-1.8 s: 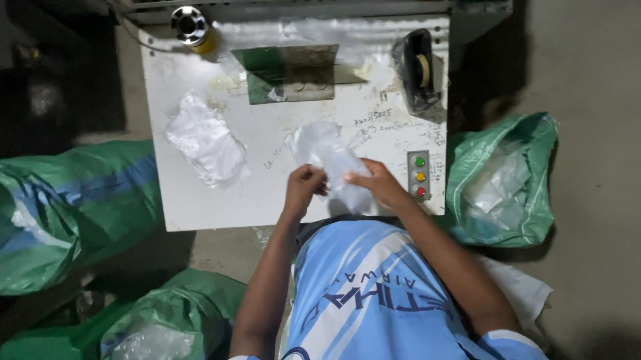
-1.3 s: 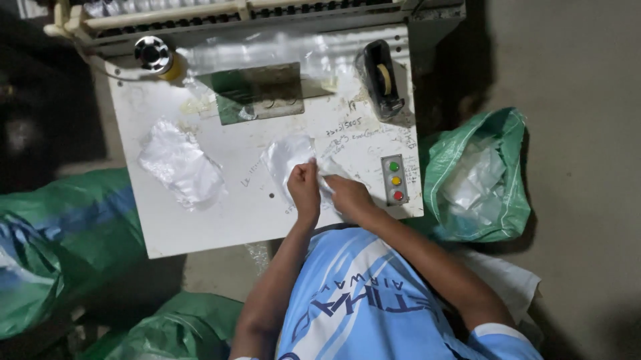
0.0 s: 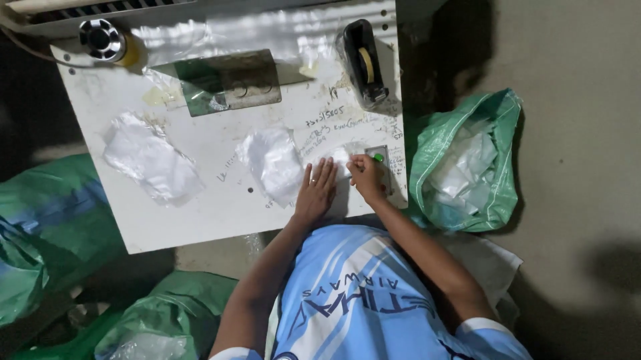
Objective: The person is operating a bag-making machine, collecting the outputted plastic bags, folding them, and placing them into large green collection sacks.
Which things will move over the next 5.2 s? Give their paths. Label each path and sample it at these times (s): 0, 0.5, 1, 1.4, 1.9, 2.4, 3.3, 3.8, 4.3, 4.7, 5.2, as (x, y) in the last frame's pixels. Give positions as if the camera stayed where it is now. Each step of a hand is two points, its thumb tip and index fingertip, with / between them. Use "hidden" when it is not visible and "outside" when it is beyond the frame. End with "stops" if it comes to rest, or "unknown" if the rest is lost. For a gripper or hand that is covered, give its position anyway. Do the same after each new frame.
small stack of white plastic bags: (340, 168) (335, 177) (341, 198) (339, 201) (342, 197) (327, 166) (338, 177) (349, 148) (341, 158) stops
small stack of white plastic bags: (273, 165) (273, 165) (273, 165) (273, 165) (273, 165) (273, 165) (273, 165) (273, 161) (297, 169) (303, 217) (296, 187)
left hand: (335, 186)/(337, 164) (330, 162)/(332, 149) (340, 190)/(341, 186) (334, 194)/(330, 187) (340, 190)/(334, 188) (322, 164)/(322, 162) (330, 161)/(326, 162) (262, 164)/(260, 162) (295, 168)/(283, 166) (306, 220)/(297, 241) (291, 185)/(279, 184)
right hand: (347, 162)/(350, 159) (343, 170)/(342, 150) (348, 192)/(352, 161) (344, 192)/(342, 187) (351, 185)/(349, 172) (378, 85)/(389, 93) (333, 160)/(354, 163) (349, 175)/(347, 158) (324, 186)/(336, 159) (329, 222)/(328, 208) (301, 190)/(306, 182)

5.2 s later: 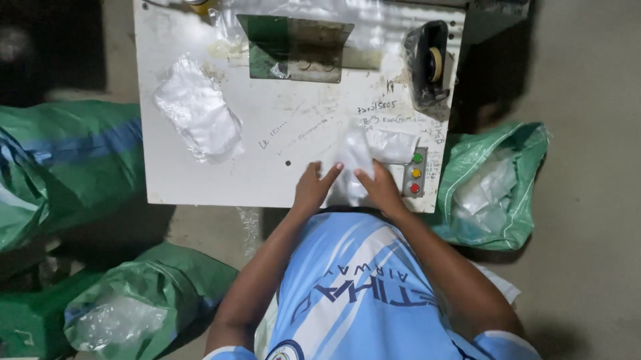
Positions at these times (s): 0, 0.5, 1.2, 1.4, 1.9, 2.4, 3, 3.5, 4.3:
small stack of white plastic bags: (353, 163) (367, 150) (362, 152) (351, 157) (342, 153) (356, 173) (345, 155) (337, 163) (336, 188)
clear plastic pouch: hidden hidden (233, 134) (258, 150) (316, 155) (327, 153) (338, 155) (337, 161) (336, 188)
left hand: (340, 164)/(320, 164) (254, 142)/(259, 142) (251, 140)/(231, 139) (249, 141)/(252, 141) (310, 147)/(317, 154) (350, 160)/(345, 161) (337, 170)/(333, 169) (335, 171)/(330, 152) (334, 181)/(332, 178)
right hand: (352, 169)/(355, 165) (350, 170)/(357, 156) (356, 161)/(363, 155) (349, 164)/(354, 162) (342, 163)/(346, 154) (350, 166)/(350, 157) (366, 150)/(363, 149) (343, 161)/(347, 154) (341, 191)/(341, 159)

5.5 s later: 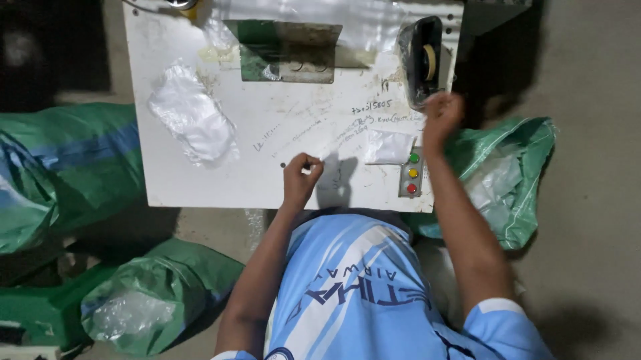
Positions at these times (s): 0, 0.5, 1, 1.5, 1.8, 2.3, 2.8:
small stack of white plastic bags: (329, 170) (337, 161) (348, 162) (347, 163) (349, 165) (358, 175) (383, 148)
clear plastic pouch: (329, 170) (337, 161) (348, 162) (347, 163) (349, 165) (358, 175) (383, 148)
left hand: (321, 165)/(318, 164) (327, 164)/(326, 164) (335, 172)/(335, 173) (334, 173)/(335, 174) (340, 175)/(340, 177) (347, 160)/(341, 160) (337, 167)/(332, 169)
right hand: (431, 96)/(437, 99) (436, 106)/(438, 114) (431, 106)/(437, 113) (452, 105)/(460, 111) (388, 137)/(382, 139) (352, 158)/(372, 160) (390, 149)/(398, 131)

